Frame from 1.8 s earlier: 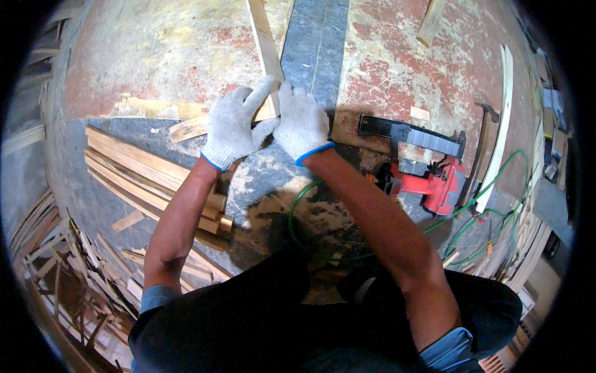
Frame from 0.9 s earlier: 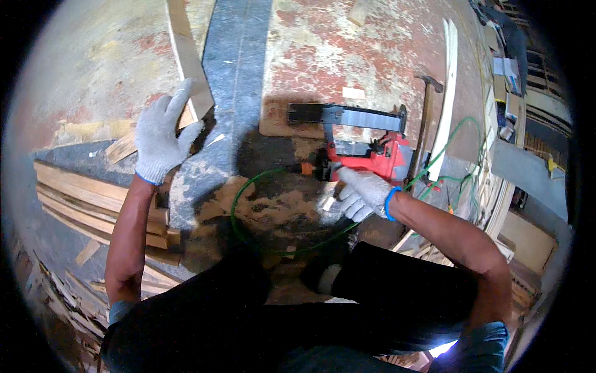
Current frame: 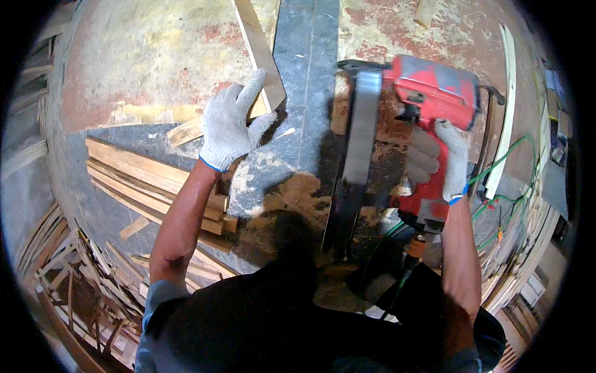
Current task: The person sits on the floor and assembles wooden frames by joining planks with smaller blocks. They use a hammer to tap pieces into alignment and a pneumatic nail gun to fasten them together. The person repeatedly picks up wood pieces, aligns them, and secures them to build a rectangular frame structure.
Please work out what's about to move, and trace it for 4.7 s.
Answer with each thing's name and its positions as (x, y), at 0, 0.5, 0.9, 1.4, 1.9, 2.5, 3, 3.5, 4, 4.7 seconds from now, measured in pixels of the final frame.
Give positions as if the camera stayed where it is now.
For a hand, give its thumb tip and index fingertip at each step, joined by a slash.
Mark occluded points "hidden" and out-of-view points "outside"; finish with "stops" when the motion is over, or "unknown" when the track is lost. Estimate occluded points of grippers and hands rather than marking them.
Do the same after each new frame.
red pneumatic nail gun: (410, 140) (370, 135) (368, 135) (369, 134) (371, 134) (366, 134) (367, 136) (365, 133) (362, 131) (384, 125)
long thin wooden plank: (255, 45) (260, 52) (260, 54) (261, 55) (266, 62) (267, 65) (267, 68) (267, 70) (268, 71) (261, 45)
short wooden block: (207, 124) (208, 124) (208, 124) (209, 123) (217, 118) stops
left hand: (270, 114)/(260, 71) (274, 117)/(263, 73) (275, 115)/(266, 73) (276, 118)/(261, 69) (238, 93)/(220, 62) (228, 86)/(227, 76) (226, 86)/(226, 76) (226, 84)/(226, 75) (227, 85)/(226, 77) (249, 120)/(247, 87)
right hand: (440, 119)/(434, 133) (393, 124)/(360, 120) (393, 121)/(360, 123) (392, 116)/(372, 123) (394, 116)/(361, 115) (392, 114)/(367, 115) (390, 114)/(353, 124) (390, 110)/(364, 114) (387, 107)/(359, 115) (414, 131)/(407, 135)

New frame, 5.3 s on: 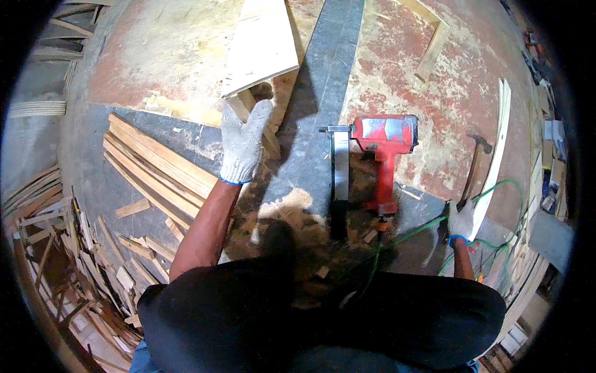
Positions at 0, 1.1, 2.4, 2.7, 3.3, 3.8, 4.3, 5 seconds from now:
claw hammer with wooden handle: (473, 170) (475, 186) (484, 39) (517, 26) (476, 166) (459, 200) (450, 201) (454, 198)
long thin wooden plank: (264, 33) (356, 9) (362, 1) (352, 3) outside (380, 16) (338, 34) (296, 132)
short wooden block: (259, 121) (320, 91) (333, 91) (323, 94) (321, 100) (330, 110) (249, 136) (199, 231)
left hand: (265, 102)/(255, 88) (334, 85)/(325, 63) (342, 89)/(329, 66) (340, 93)/(322, 68) (329, 95)/(325, 75) (340, 114)/(339, 91) (276, 141)/(282, 127) (230, 247)/(233, 234)
right hand: (454, 202)/(465, 201) (461, 196)/(460, 198) (470, 172)/(475, 165) (468, 185)/(468, 172) (455, 201)/(459, 209) (439, 217)/(438, 224) (433, 215)/(430, 221) (443, 220)/(445, 222)

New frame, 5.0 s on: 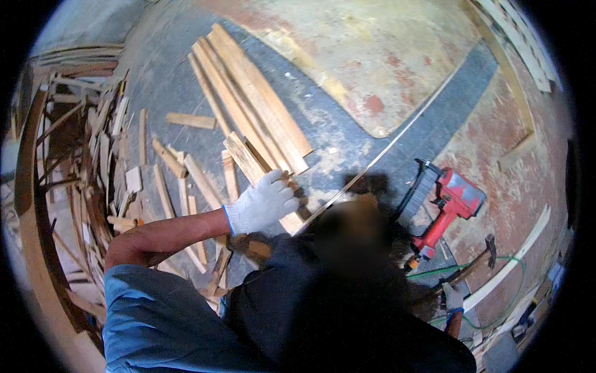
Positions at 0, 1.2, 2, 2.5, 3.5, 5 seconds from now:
red pneumatic nail gun: (443, 207) (443, 207) (443, 207) (436, 203) (410, 197) (415, 198)
claw hammer with wooden handle: (466, 271) (467, 266) (473, 258) stops
long thin wooden plank: (391, 145) (323, 182) stops
short wooden block: (261, 180) (231, 201) stops
short wooden block: (203, 183) (189, 188) (318, 80) (344, 97) (349, 100) (353, 98)
left hand: (281, 211)/(292, 201) (194, 176)/(189, 179) (338, 72)/(333, 70) (345, 115)/(365, 101) (349, 114)/(372, 106) (352, 117)/(372, 100)
right hand: (444, 285)/(444, 287) (447, 272)/(450, 276) (452, 238)/(450, 246) (439, 204)/(433, 208) (411, 206)/(404, 199) (415, 206)/(403, 202)

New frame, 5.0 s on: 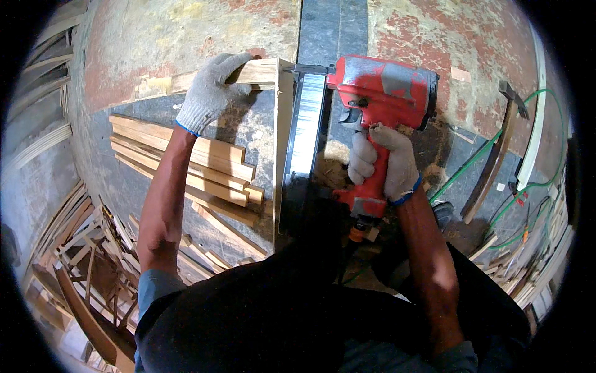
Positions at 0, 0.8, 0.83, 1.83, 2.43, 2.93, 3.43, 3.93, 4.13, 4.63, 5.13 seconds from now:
red pneumatic nail gun: (367, 121) (364, 123) (365, 123) (368, 124) (409, 103) (416, 104) stops
claw hammer with wooden handle: (497, 151) (497, 151) (497, 151) (497, 151) (497, 151) (497, 151) (509, 143) (548, 143) hidden hidden hidden
long thin wooden plank: (281, 163) (281, 163) (281, 163) (281, 163) (281, 163) (226, 165) (164, 142) (161, 107) (170, 86) (230, 110) (222, 113)
short wooden block: (233, 233) (233, 233) (233, 233) (233, 233) (233, 233) (214, 241) (189, 252) (156, 266) (157, 269) (168, 287) (165, 290)
short wooden block: (226, 76) (225, 76) (224, 76) (224, 75) (223, 77) (141, 94) outside outside outside outside hidden
left hand: (246, 89)/(249, 56) (246, 88)/(248, 55) (246, 88)/(248, 55) (247, 86)/(249, 56) (262, 111)/(242, 81) (224, 189)/(219, 170) (137, 197)/(153, 164) (138, 80)/(156, 71) (148, 72)/(167, 65) (200, 82)/(212, 86) (201, 80)/(210, 92)
right hand: (379, 127)/(363, 131) (374, 125)/(361, 135) (374, 124)/(362, 135) (380, 122)/(368, 129) (431, 110)/(432, 119) (505, 163)/(508, 158) (480, 152)/(480, 157) (508, 151)/(510, 155) (534, 127)/(536, 128) unknown

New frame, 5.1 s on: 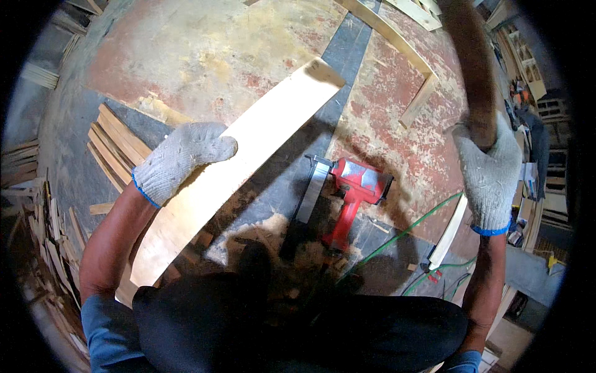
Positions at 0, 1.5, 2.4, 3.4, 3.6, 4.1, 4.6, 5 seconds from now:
red pneumatic nail gun: (347, 198) (347, 198) (350, 200) (363, 178) (375, 175) hidden hidden hidden
claw hammer with wooden handle: (475, 70) (407, 218) (416, 199) stops
long thin wooden plank: (231, 168) (243, 122) (255, 126) (270, 198) stops
short wooden block: (126, 284) (119, 70) (131, 127) (178, 261) stops
short wooden block: hidden (378, 92) (363, 71) (292, 57) stops
short wooden slat: hidden hidden hidden (150, 325) (150, 325) (146, 320) (133, 313) (114, 311)
left hand: (240, 145)/(229, 150) (286, 119)/(281, 118) (237, 136)/(229, 130) (143, 301)/(140, 299) (158, 311)/(155, 308) (168, 321)/(168, 325) (165, 313)/(161, 317) (144, 308)/(143, 306)
right hand: (450, 135)/(461, 116) (385, 242)/(385, 246) (348, 211)/(344, 210) (376, 198)/(374, 193) (385, 197)/(385, 194) unknown

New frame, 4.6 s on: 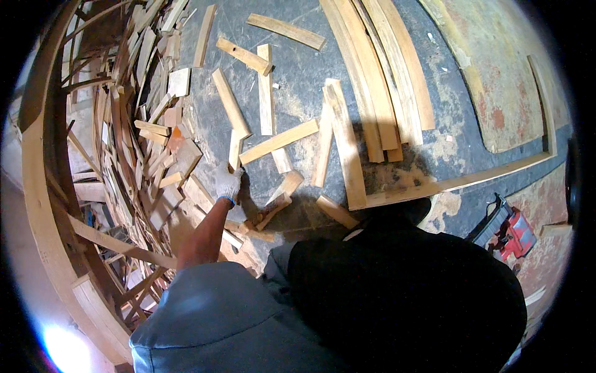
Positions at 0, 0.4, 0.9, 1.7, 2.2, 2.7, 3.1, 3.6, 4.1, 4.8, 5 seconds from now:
red pneumatic nail gun: hidden hidden (508, 254) (533, 244) (534, 226) (537, 222) (535, 220) (533, 219) (533, 220) (506, 232) (498, 233)
short wooden slat: (234, 163) (223, 154) (466, 73) (537, 110) (539, 113) (538, 112) (537, 112) (535, 110) (533, 106) (536, 110) (536, 110)
left hand: (241, 170)/(232, 169) (227, 153)/(226, 149) (391, 38)/(416, 56) (523, 102)/(534, 101) (524, 103)/(535, 102) (525, 104)/(537, 104) (525, 101)/(537, 104) (524, 104)/(536, 103) (525, 101)/(535, 103) (506, 87)/(518, 76) (360, 15)/outside

